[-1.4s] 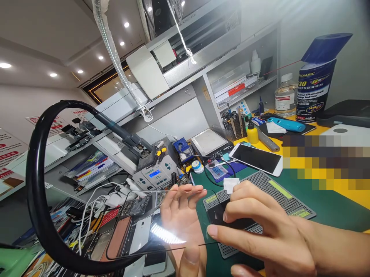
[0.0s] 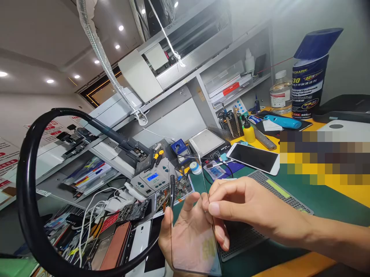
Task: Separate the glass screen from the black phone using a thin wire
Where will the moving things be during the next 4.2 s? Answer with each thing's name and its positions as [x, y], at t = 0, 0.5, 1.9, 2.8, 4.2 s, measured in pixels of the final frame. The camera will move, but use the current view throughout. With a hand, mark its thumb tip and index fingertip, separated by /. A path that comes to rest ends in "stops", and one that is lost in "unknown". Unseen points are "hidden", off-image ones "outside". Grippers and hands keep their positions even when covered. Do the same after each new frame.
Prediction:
clear glass screen panel: [192, 219] [193, 217] [193, 216] [182, 213] [186, 218]
left hand: [171, 205]/[196, 195] [176, 204]/[199, 194] [171, 204]/[192, 192] [161, 218]/[182, 203] [205, 223]/[207, 215]
right hand: [210, 210]/[219, 225] [210, 202]/[219, 218] [213, 208]/[219, 225] [221, 210]/[208, 225] [230, 206]/[223, 207]

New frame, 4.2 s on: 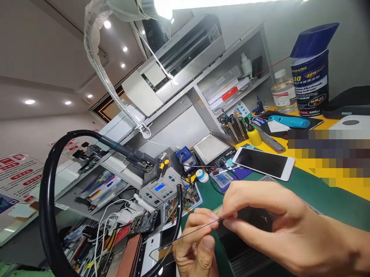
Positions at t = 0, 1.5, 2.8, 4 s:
clear glass screen panel: [188, 234] [184, 257] [200, 193] [200, 205]
left hand: [208, 239]/[209, 230] [208, 256]/[204, 257] [180, 210]/[177, 204] [199, 213]/[200, 209]
right hand: [232, 221]/[223, 223] [233, 238]/[219, 245] [236, 177]/[250, 186] [229, 211]/[229, 205]

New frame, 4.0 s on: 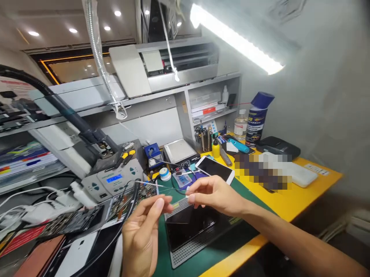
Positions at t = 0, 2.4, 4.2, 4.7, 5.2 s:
clear glass screen panel: [165, 194] [160, 222] [166, 197] [169, 203] [173, 210]
left hand: [162, 201]/[163, 198] [167, 235]/[169, 229] [155, 216]/[156, 208] unknown

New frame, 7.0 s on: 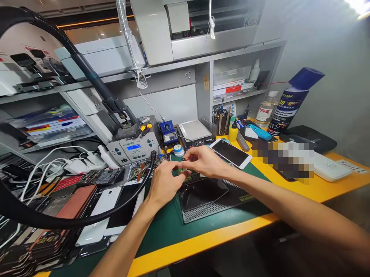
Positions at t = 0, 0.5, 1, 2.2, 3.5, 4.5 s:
black bottle cap with brush: [186, 163] [177, 168] [177, 165] [178, 166] [178, 163] [180, 157]
right hand: [179, 164]/[186, 167] [177, 167]/[177, 168] [176, 165]/[180, 163] [176, 167]/[181, 165] [181, 162]/[177, 159] [181, 160]/[178, 156]

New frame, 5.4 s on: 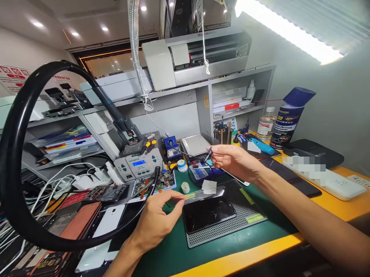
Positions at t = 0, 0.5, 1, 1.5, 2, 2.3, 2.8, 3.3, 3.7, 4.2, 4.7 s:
clear glass screen panel: [199, 197] [198, 199] [196, 199] [195, 199] [195, 199] [195, 199] [194, 201] [193, 205] [194, 208] [192, 197] [193, 193]
black bottle cap with brush: [209, 155] [209, 166] [204, 173] [204, 176] [204, 177] [205, 176] [206, 172] [205, 175] [203, 175] [206, 170] [212, 181]
left hand: [181, 201]/[187, 201] [185, 203]/[186, 204] [181, 207]/[185, 206] [179, 207]/[184, 205] [179, 207]/[184, 206] [179, 208]/[184, 206] [179, 208]/[183, 207] [179, 209]/[182, 208] [178, 211]/[181, 208] [176, 206]/[183, 203] [169, 206]/[186, 205]
right hand: [211, 150]/[207, 150] [209, 164]/[207, 161] [204, 173]/[202, 169] [203, 176]/[201, 172] [204, 179]/[202, 173] [205, 178]/[202, 172] [205, 174]/[203, 168] [203, 178]/[201, 171] [203, 178]/[201, 171] [206, 171]/[205, 165] [214, 184]/[208, 175]

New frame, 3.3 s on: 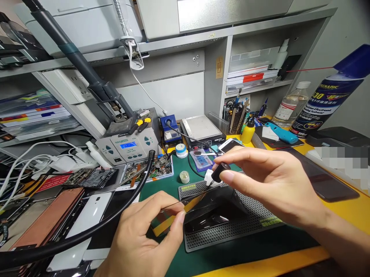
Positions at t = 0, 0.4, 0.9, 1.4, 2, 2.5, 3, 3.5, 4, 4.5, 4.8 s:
clear glass screen panel: [195, 206] [197, 209] [195, 196] stops
black bottle cap with brush: [220, 172] [217, 173] [224, 165] [240, 190] [231, 197] [230, 198] [229, 199] [229, 199] [233, 200] [234, 199] [235, 197]
left hand: [176, 214]/[181, 215] [175, 215]/[179, 213] [172, 209]/[183, 207] [162, 211]/[187, 216] [165, 209]/[186, 215] stops
right hand: [217, 177]/[214, 166] [217, 177]/[213, 166] [223, 168]/[221, 158] [238, 191]/[235, 180] [237, 203]/[228, 188] [237, 203]/[227, 188] [237, 203]/[227, 188] [237, 204]/[226, 191] [239, 206]/[227, 192] [240, 204]/[229, 189] [240, 203]/[230, 189]

